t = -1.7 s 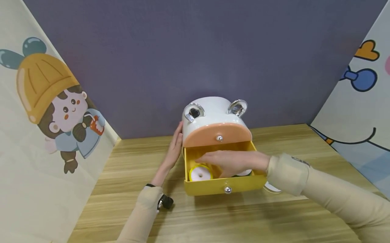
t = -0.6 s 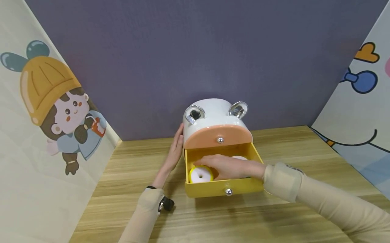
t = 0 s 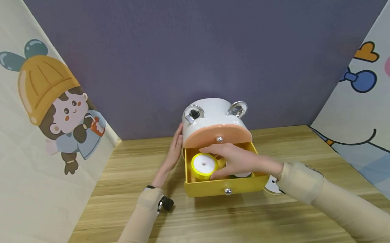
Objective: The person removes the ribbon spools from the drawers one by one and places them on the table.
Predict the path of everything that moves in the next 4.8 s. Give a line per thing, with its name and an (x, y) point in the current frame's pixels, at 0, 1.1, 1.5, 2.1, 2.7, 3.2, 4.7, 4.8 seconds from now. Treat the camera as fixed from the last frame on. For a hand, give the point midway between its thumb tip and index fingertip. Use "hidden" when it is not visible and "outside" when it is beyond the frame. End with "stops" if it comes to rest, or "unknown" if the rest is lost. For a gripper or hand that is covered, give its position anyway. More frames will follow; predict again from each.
yellow ribbon spool: (204, 165) (260, 151) (281, 154) (301, 170) (306, 181) (304, 186) (302, 189) (302, 189)
right hand: (206, 166) (262, 154) (284, 156) (307, 172) (311, 185) (308, 189) (269, 156) (259, 158)

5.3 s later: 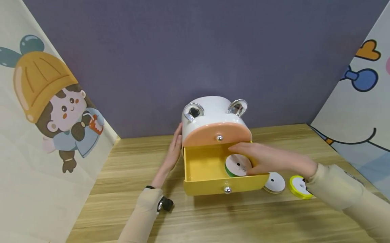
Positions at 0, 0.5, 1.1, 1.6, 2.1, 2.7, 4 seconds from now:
green ribbon spool: (238, 165) (237, 166) (236, 167) (235, 160) (248, 153) (275, 146) (272, 156)
right hand: (240, 163) (238, 163) (240, 167) (236, 163) (248, 154) (273, 148) (273, 157)

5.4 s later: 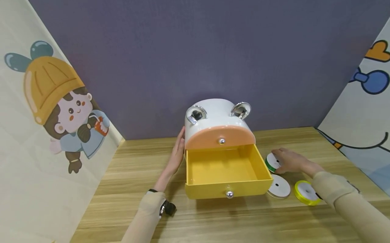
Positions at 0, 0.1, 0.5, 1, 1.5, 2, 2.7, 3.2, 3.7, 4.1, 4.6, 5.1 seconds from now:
yellow drawer: (227, 175) (227, 175) (227, 175) (227, 175) (227, 175) (227, 175) (227, 175) (226, 174) (224, 168) (222, 163) (220, 158) (220, 155)
right hand: (277, 164) (277, 165) (278, 166) (282, 160) (273, 198) (261, 217) (230, 199) (229, 197) (224, 185) (222, 176) (221, 165) (220, 161)

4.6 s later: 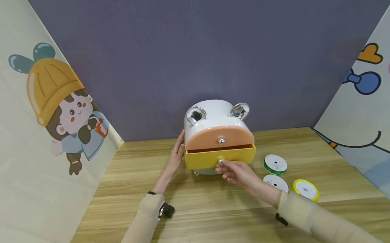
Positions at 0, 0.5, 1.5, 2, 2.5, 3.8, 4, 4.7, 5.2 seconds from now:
gray-green drawer: (210, 171) (210, 171) (218, 168) (219, 167) (220, 171) (223, 182) (224, 183) stops
right hand: (221, 165) (219, 160) (219, 174) (218, 173) (219, 179) (223, 203) (224, 205) (225, 213) (229, 209)

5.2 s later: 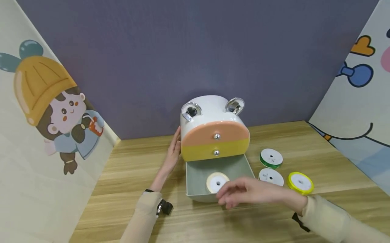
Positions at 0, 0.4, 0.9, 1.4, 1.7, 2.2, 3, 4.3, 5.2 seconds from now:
cream ribbon spool: (218, 183) (218, 183) (217, 183) (218, 182) (221, 176) (235, 172) (270, 165) (295, 160) (300, 160)
right hand: (225, 203) (222, 181) (220, 183) (220, 183) (224, 178) (237, 172) (271, 167) (297, 161) (305, 162)

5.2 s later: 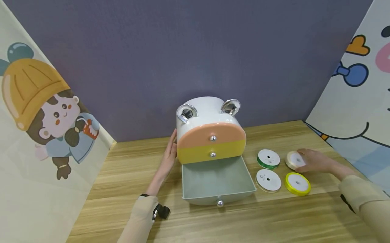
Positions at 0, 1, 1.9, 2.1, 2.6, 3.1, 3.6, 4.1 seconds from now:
right hand: (302, 162) (304, 162) (283, 179) (277, 188) (266, 212) (244, 224) (224, 216) (219, 210)

